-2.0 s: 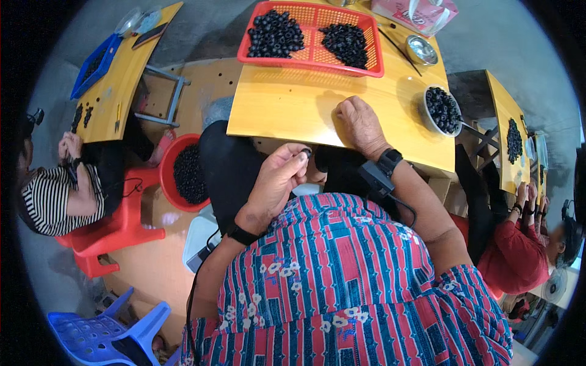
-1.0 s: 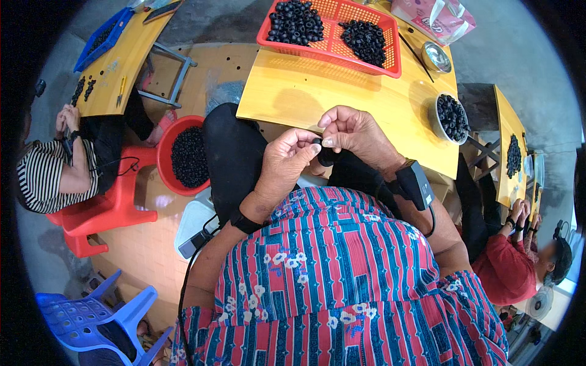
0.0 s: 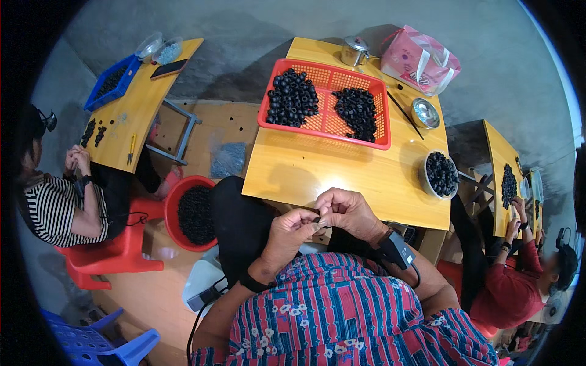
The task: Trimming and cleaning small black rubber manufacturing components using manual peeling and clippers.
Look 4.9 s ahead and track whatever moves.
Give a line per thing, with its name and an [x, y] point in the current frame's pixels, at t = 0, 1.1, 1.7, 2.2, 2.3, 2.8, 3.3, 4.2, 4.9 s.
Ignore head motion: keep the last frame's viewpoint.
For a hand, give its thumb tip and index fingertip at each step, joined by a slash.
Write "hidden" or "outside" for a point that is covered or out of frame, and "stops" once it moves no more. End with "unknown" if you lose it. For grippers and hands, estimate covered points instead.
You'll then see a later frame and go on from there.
small black plug insert: hidden hidden hidden [326, 122] [327, 135] hidden hidden [326, 211] [323, 216]
right hand: [321, 220]/[319, 209] [310, 129]/[311, 124] [314, 130]/[317, 126] [327, 127]/[326, 123] [332, 143]/[329, 138] [318, 219]/[315, 212] [320, 219]/[316, 211] [331, 213]/[322, 207] [329, 217]/[320, 210]

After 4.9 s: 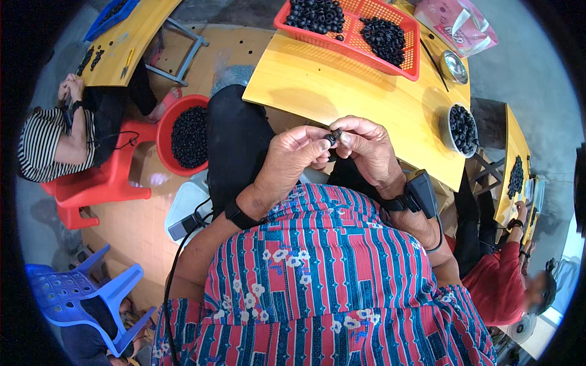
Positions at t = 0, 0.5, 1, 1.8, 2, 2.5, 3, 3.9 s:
right hand: [343, 136]/[334, 126] [342, 133]/[332, 129] [340, 132]/[331, 127] [339, 132]/[331, 128] [338, 133]/[330, 129] [337, 133]/[328, 128] [337, 134]/[329, 127] [339, 128]/[325, 142]

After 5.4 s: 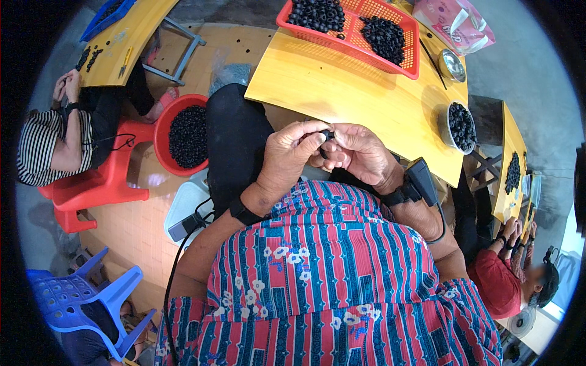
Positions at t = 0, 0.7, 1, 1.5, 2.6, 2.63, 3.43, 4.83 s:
round black hollow shell: [325, 135] [323, 135] [322, 133] [323, 136] [446, 118] [452, 121] [464, 127] hidden
left hand: [321, 138]/[326, 129] [317, 138]/[322, 127] [316, 138]/[320, 126] [329, 144]/[329, 120] [316, 150]/[322, 131] [317, 149]/[322, 131] [316, 148]/[322, 133] [317, 144]/[325, 130]
right hand: [340, 130]/[323, 134] [339, 128]/[324, 136] [338, 127]/[321, 135] [327, 137]/[319, 138] [441, 121]/[444, 114] [447, 123]/[450, 118] [461, 129]/[464, 124] [343, 50]/[334, 43]

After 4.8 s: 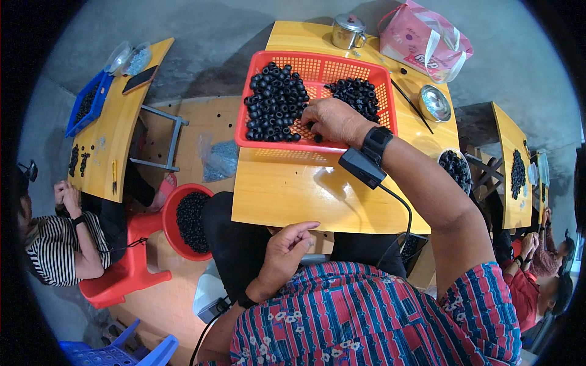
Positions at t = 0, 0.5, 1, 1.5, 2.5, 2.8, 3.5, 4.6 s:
round black hollow shell: hidden [327, 188] [317, 215] [309, 236] [319, 251] [314, 257] [320, 257] [324, 264]
left hand: [309, 242]/[314, 226] [308, 239]/[312, 224] [307, 245]/[310, 239] [306, 236]/[308, 233] [318, 253]/[317, 249] [313, 255]/[314, 254] [319, 257]/[320, 255] [322, 267]/[324, 264]
right hand: [317, 127]/[306, 121] [331, 195]/[328, 186] [322, 248]/[318, 241] [386, 125]/[386, 113] [367, 123]/[366, 118] [379, 110]/[375, 101] [369, 129]/[365, 117] [394, 174]/[394, 165]

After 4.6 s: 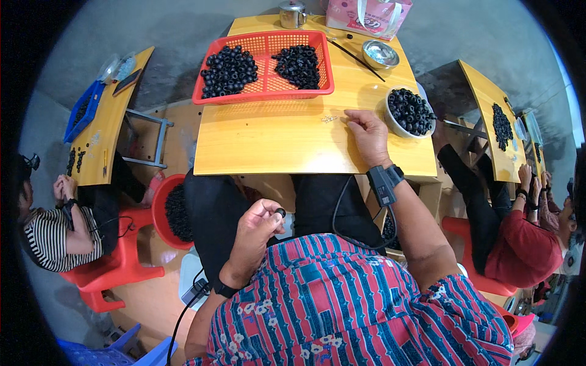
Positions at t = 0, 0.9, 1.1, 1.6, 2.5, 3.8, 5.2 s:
round black hollow shell: [280, 212] [278, 212] [280, 210] [275, 197] [265, 191] [263, 195] [260, 190]
tiny metal spring: hidden hidden hidden [283, 188] [267, 189] hidden hidden
left hand: [278, 214]/[280, 213] [277, 213]/[280, 212] [276, 212]/[280, 210] [269, 200]/[276, 194] [262, 194]/[266, 189] [260, 197]/[265, 193] [254, 195]/[260, 190]
right hand: [351, 123]/[348, 113] [350, 127]/[348, 126] [350, 131]/[349, 128] [297, 183]/[291, 178] [281, 193]/[274, 182] [306, 76]/[301, 73] [281, 118]/[271, 110]

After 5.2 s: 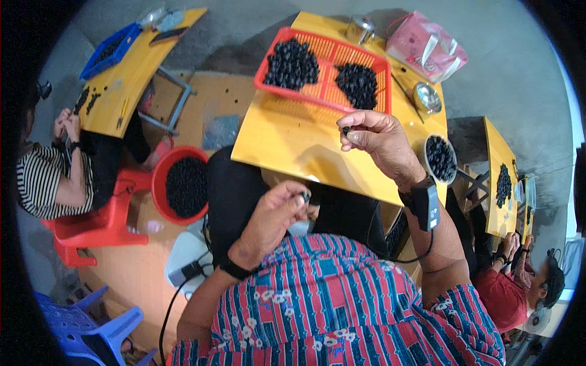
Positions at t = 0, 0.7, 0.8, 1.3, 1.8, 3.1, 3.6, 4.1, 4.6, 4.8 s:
small black plug insert: [346, 131] [318, 191] [316, 192] [312, 193] [313, 193] [309, 197] stops
right hand: [348, 137]/[341, 125] [325, 188]/[311, 183] [325, 189]/[308, 187] [319, 186]/[307, 188] [321, 186]/[310, 188] [315, 190]/[307, 190] stops

